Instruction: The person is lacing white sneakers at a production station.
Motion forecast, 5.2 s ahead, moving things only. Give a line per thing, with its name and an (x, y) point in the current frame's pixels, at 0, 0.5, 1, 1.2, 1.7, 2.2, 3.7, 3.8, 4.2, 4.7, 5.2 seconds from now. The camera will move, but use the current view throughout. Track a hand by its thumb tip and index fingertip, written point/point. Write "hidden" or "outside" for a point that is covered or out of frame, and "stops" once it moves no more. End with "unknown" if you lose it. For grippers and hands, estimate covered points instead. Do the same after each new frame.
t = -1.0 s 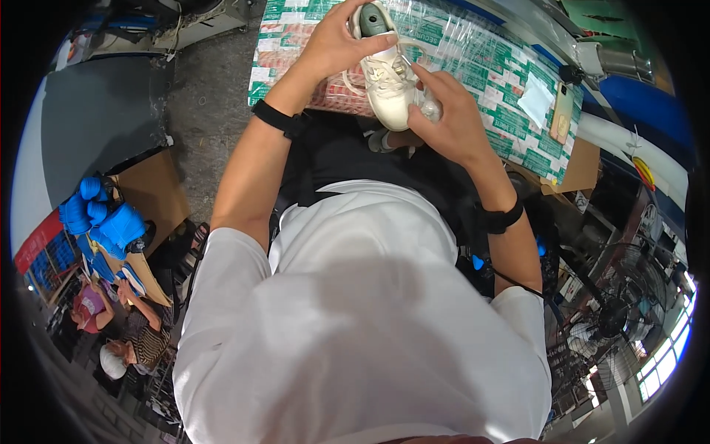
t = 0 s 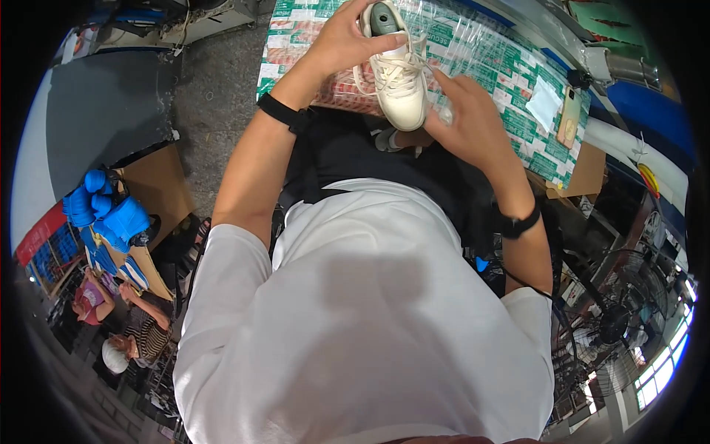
white sneaker with green last: (396, 69) (392, 58) (388, 59) (393, 66) (362, 67) outside hidden hidden hidden hidden hidden
small white cloth wad: (440, 113) (399, 122) (383, 128) (415, 161) (410, 125) (435, 120) (437, 111) (438, 112) (414, 75) (459, 74) (437, 111)
left hand: (400, 40)/outside (404, 41)/outside (403, 40)/outside (395, 39)/outside (356, 62)/(348, 56) unknown
right hand: (433, 114)/(438, 73) (389, 120)/(394, 73) (377, 134)/(376, 88) (400, 159)/(398, 108) (395, 123)/(410, 87) (426, 116)/(445, 80) (427, 105)/(450, 71) (427, 104)/(451, 70) (404, 74)/(411, 47) (464, 44)/(450, 52) (427, 104)/(439, 51)

